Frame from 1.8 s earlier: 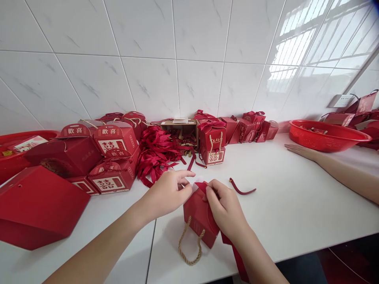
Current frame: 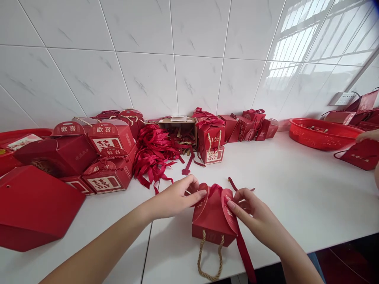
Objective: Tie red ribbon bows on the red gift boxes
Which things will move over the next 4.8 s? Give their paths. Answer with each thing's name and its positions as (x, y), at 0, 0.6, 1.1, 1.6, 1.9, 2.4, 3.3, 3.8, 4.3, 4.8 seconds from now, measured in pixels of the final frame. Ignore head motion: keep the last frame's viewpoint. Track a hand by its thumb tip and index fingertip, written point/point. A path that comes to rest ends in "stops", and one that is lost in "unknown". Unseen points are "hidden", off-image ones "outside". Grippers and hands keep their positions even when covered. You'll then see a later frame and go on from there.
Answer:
red satin ribbon: (216, 189) (215, 195) (214, 201) (216, 208) stops
left hand: (207, 190)/(199, 194) (203, 196)/(184, 198) (200, 195)/(178, 195) (201, 206)/(178, 202) (201, 208)/(177, 204) (200, 207)/(177, 204) (200, 207)/(177, 208) (197, 207)/(178, 207) (198, 206)/(180, 212) (186, 200)/(168, 208)
right hand: (229, 201)/(233, 206) (235, 204)/(246, 219) (238, 203)/(256, 216) (236, 204)/(253, 215) (236, 205)/(253, 216) (235, 207)/(250, 220) (238, 207)/(253, 223) (239, 208)/(254, 224) (239, 209)/(254, 225) (251, 208)/(264, 228)

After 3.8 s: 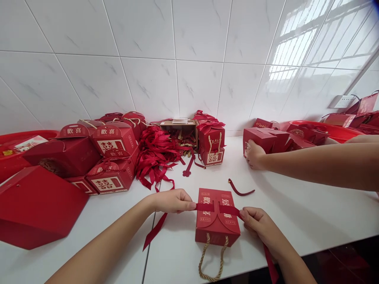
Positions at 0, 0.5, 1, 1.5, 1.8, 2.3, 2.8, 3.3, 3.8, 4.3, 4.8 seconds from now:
red gift box with gold rope handle: (217, 216) (217, 215) (217, 216) (220, 219) (224, 226) (235, 229) (238, 232) (242, 235) (243, 234) (243, 235) (247, 236)
red satin ribbon: (216, 208) (216, 208) (217, 206) (220, 198) (225, 202) (235, 201) (236, 199) (242, 202) (242, 202) (242, 202) (245, 204)
left hand: (198, 207)/(179, 207) (198, 206)/(181, 212) (187, 200)/(169, 208) (158, 163)/(150, 181) (181, 133)/(188, 158) (206, 157)/(216, 147) (219, 136)/(218, 127) (223, 125)/(223, 136) (230, 130)/(226, 140) (224, 129)/(220, 141) (232, 129)/(228, 143)
right hand: (238, 208)/(253, 224) (238, 209)/(253, 225) (250, 208)/(263, 229) (291, 194)/(291, 201) (295, 171)/(293, 179) (279, 158)/(282, 152) (273, 143)/(268, 143) (283, 129)/(272, 142) (288, 127)/(275, 140) (294, 130)/(281, 139) (276, 130)/(271, 143)

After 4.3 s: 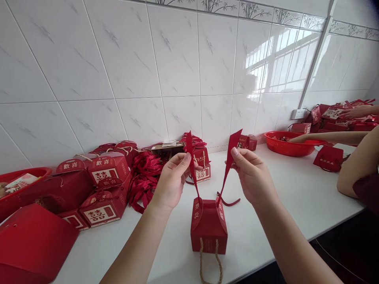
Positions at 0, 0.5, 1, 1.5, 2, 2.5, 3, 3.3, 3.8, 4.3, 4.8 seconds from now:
red gift box with gold rope handle: (209, 226) (212, 227) (212, 225) (212, 225) (212, 225) (211, 223) (211, 224) (212, 223) (212, 226) (215, 233) (216, 227)
red satin ribbon: (208, 204) (211, 204) (206, 176) (204, 180) (211, 213) (211, 212) (211, 213) (211, 213) (211, 217) (209, 210) (213, 210)
left hand: (192, 154)/(192, 162) (197, 154)/(197, 163) (208, 174)/(207, 171) (195, 173)/(201, 176) (160, 215)/(155, 220) (198, 211)/(198, 204) (201, 214)/(196, 202) (204, 215)/(196, 210) (192, 220)/(188, 227) (209, 211)/(215, 215) (205, 219)/(216, 217)
right hand: (233, 150)/(231, 156) (224, 151)/(226, 159) (212, 169)/(205, 174) (220, 182)/(209, 179) (266, 208)/(268, 218) (222, 230)/(215, 194) (217, 226)/(211, 197) (222, 212)/(222, 200) (236, 219)/(247, 232) (219, 212)/(220, 222) (217, 217)/(220, 220)

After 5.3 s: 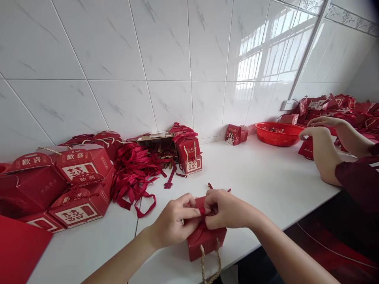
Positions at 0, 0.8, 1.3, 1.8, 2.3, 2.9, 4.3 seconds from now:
red gift box with gold rope handle: (206, 230) (208, 229) (208, 227) (205, 226) (200, 222) (204, 232) (210, 246)
red satin ribbon: (204, 211) (206, 215) (205, 213) (204, 211) (200, 208) (210, 214) (216, 227)
left hand: (196, 215)/(209, 218) (194, 215)/(200, 216) (188, 210)/(189, 212) (192, 206)/(188, 218) (193, 206)/(176, 212) (203, 214)/(180, 221) (201, 224)/(190, 229)
right hand: (210, 225)/(213, 219) (213, 217)/(217, 219) (218, 214)/(221, 215) (215, 210)/(220, 214) (216, 211)/(220, 215) (216, 212)/(223, 218) (216, 281)/(213, 212)

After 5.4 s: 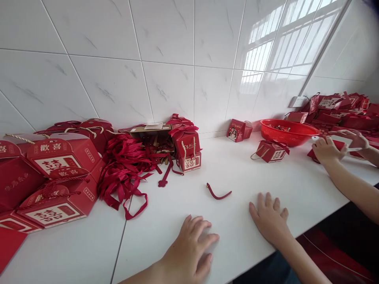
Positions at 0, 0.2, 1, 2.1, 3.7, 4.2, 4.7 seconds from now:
red gift box with gold rope handle: (271, 151) (271, 151) (271, 151) (263, 146) (198, 134) (198, 129) (198, 129)
red satin ribbon: (277, 144) (277, 144) (277, 144) (266, 138) (197, 128) stops
red gift box with bow and gold lettering: (188, 145) (188, 145) (188, 145) (188, 145) (188, 145) (211, 122) (204, 143)
short dark red strap: (217, 197) (214, 194) (192, 179) (198, 181) stops
left hand: (204, 259)/(220, 242) (205, 262)/(219, 242) (185, 169)/(176, 155) (185, 169)/(177, 157) (185, 169)/(176, 155) (184, 173)/(174, 155) (184, 172)/(173, 156)
right hand: (250, 205)/(256, 195) (223, 193)/(224, 178) (188, 162)/(199, 146) (258, 145)/(274, 141) (199, 140)/(203, 130) (202, 132)/(222, 118) (202, 149)/(210, 137)

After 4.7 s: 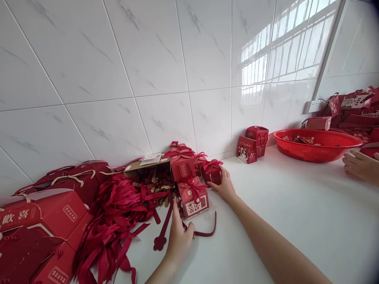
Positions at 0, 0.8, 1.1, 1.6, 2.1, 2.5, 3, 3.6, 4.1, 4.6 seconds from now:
red gift box with bow and cream label: (194, 198) (197, 195) (231, 170) (221, 164) (214, 161) (209, 160) (205, 161) stops
small red gift box with bow: (183, 168) (183, 168) (183, 168) (183, 168) (183, 168) (183, 168) (179, 166) (222, 146) (227, 173) (219, 173)
left hand: (190, 221)/(175, 198) (187, 219)/(182, 204) (186, 218)/(178, 202) (186, 218)/(179, 204) (184, 218)/(176, 206) (185, 221)/(177, 206) (186, 224)/(179, 208) (187, 223)/(181, 207) stops
right hand: (211, 181)/(219, 165) (188, 205)/(197, 185) (227, 159)/(236, 151) (227, 167)/(229, 167) (219, 166)/(218, 165) (213, 158)/(212, 160) (174, 174)/(180, 152) (225, 152)/(236, 141) (233, 163)/(237, 162) (212, 163)/(213, 169)

